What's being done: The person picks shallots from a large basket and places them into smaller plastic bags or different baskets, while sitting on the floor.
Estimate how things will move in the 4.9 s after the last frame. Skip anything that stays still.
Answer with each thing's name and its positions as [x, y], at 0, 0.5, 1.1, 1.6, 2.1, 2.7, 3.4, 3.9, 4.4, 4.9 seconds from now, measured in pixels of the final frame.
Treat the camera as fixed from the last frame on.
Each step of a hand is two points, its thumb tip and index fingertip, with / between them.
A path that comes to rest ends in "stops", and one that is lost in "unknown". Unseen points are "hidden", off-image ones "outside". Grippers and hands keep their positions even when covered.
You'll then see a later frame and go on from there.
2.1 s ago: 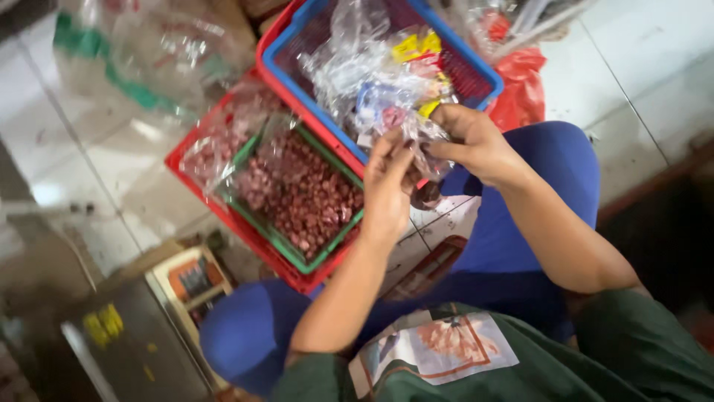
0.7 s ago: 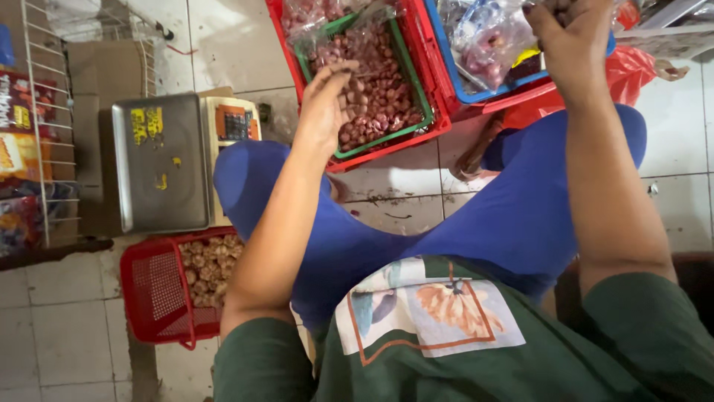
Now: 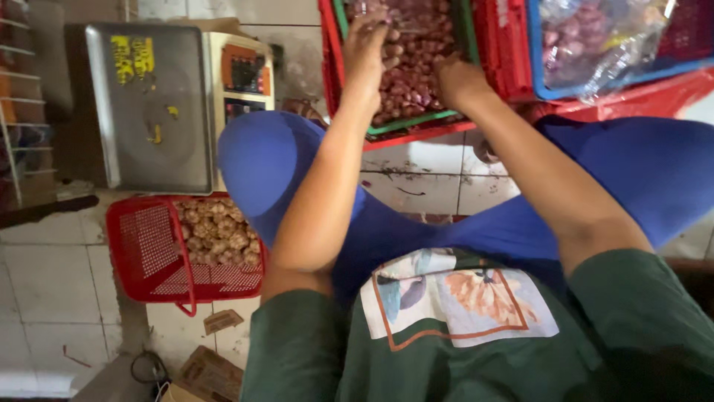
handful of purple shallots: hidden [429, 50] [441, 53] [440, 59] [431, 47] [439, 37] [444, 60] [441, 54] [387, 43] [412, 40]
left hand: [384, 23]/[383, 15] [408, 45]/[410, 34] [433, 48]/[438, 54] [427, 51]/[440, 52] [427, 46]/[435, 44] [412, 40]/[425, 38] [428, 54]/[433, 33] [437, 54]/[424, 53] [381, 27]/[388, 23] [413, 28]/[417, 24]
right hand: [439, 83]/[436, 71] [423, 70]/[420, 48] [441, 62]/[439, 38] [449, 36]/[449, 38] [466, 35]/[464, 7] [452, 46]/[447, 31] [443, 60]/[440, 51] [453, 45]/[453, 40] [442, 62]/[433, 49] [441, 55]/[439, 52]

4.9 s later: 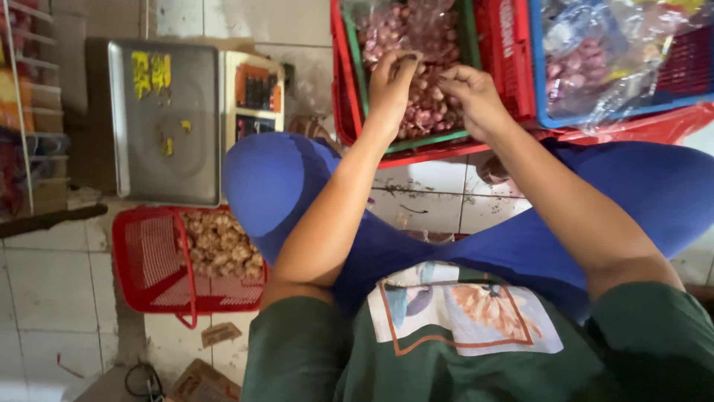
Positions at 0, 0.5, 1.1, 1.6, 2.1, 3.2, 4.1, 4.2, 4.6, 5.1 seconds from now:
small clear plastic bag: [619, 95] [619, 95] [619, 95] [619, 95] [619, 95] [632, 52] [482, 156] [485, 162] [478, 172] [493, 179]
handful of purple shallots: [413, 69] [467, 88] [449, 101] [447, 96] [468, 118] [652, 76] [510, 177] [516, 177] [504, 172] [566, 121]
left hand: [413, 59]/[417, 55] [463, 72]/[462, 63] [477, 105]/[473, 91] [469, 85]/[465, 70] [492, 101]/[492, 88] [593, 31]/[589, 32] [477, 150]/[477, 154] [482, 153]/[483, 155] [490, 157]/[487, 163] [491, 159]/[480, 172]
right hand: [439, 83]/[437, 80] [483, 70]/[470, 74] [469, 78]/[471, 97] [464, 79]/[448, 66] [480, 81]/[476, 91] [705, 44]/[696, 32] [528, 157]/[499, 158] [524, 160]/[499, 161] [516, 159]/[495, 159] [493, 189]/[496, 146]

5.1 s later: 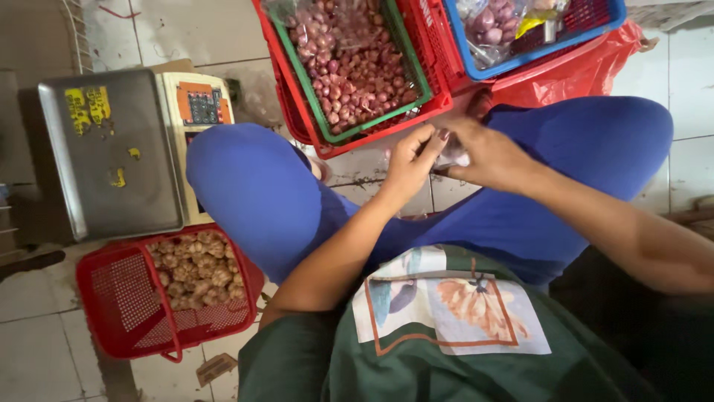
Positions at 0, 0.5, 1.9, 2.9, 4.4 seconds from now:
small clear plastic bag: [448, 154] [570, 10] [539, 27] stops
handful of purple shallots: [504, 87] [563, 12] [533, 37] stops
left hand: [442, 135]/[435, 150] [393, 56]/[394, 57] [324, 108]/[316, 83] [316, 95]/[316, 74] [368, 80]/[375, 75]
right hand: [450, 164]/[443, 121] outside [349, 130]/[333, 97] [365, 95]/[364, 84] [379, 90]/[378, 90]

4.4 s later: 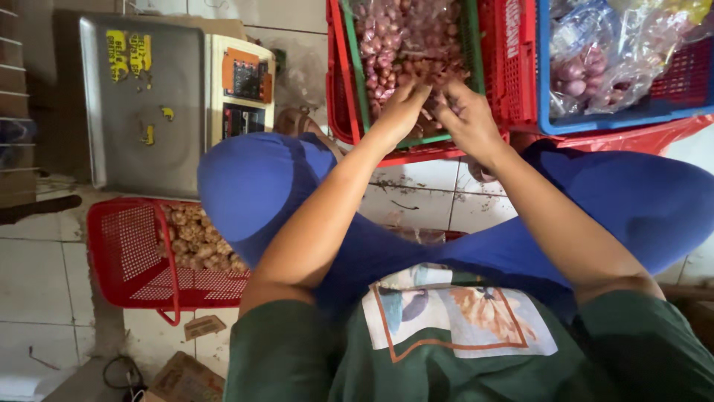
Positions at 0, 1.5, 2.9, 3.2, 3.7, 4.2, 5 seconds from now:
handful of purple shallots: [431, 100] [380, 68] [448, 106] [452, 119] [449, 118] [448, 112] [394, 60]
left hand: [427, 88]/[433, 83] [372, 42]/[375, 39] [445, 95]/[451, 107] [447, 100]/[456, 104] [448, 92]/[455, 116] [445, 94]/[455, 106] [397, 49]/[401, 43]
right hand: [439, 104]/[438, 102] [405, 116]/[399, 104] [453, 109]/[454, 94] [461, 97]/[464, 98] [470, 88]/[467, 97] [459, 103]/[458, 91] [416, 121]/[408, 107]

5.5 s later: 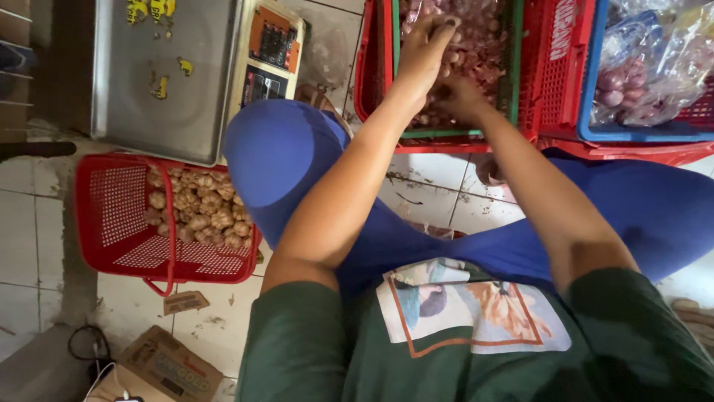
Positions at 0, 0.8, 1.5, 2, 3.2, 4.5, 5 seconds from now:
handful of purple shallots: [444, 45] [507, 82] [520, 82] [510, 84] [522, 84] [515, 81] [502, 78]
left hand: [451, 28]/[456, 20] [502, 75]/[500, 66] [511, 85]/[512, 67] [506, 77]/[502, 71] [505, 76]/[505, 71] [510, 89]/[515, 69] [503, 69]/[515, 57]
right hand: [434, 105]/[430, 89] [511, 90]/[521, 65] [519, 83]/[538, 66] [512, 88]/[517, 83] [532, 81]/[535, 71] [542, 71]/[534, 75] [555, 61]/[555, 55]

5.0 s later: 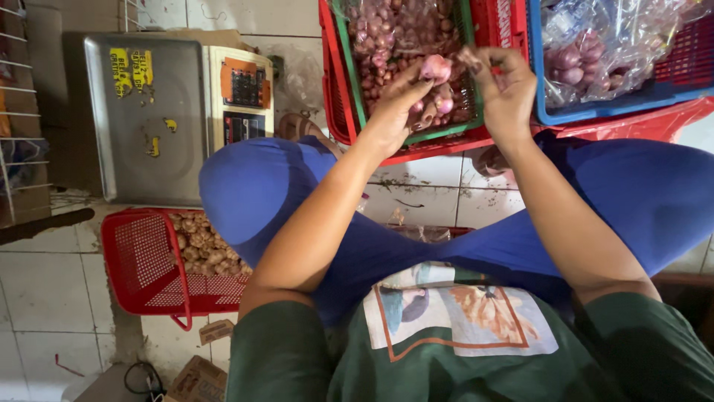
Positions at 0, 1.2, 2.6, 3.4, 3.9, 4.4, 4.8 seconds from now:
handful of purple shallots: [435, 87] outside outside outside outside outside [613, 55]
small clear plastic bag: hidden hidden hidden hidden [662, 5] [639, 28] [539, 99]
left hand: [432, 80]/[444, 64] [499, 88]/[508, 46] outside unknown
right hand: [480, 63]/[482, 56] outside outside outside outside outside [573, 70]/[578, 57]

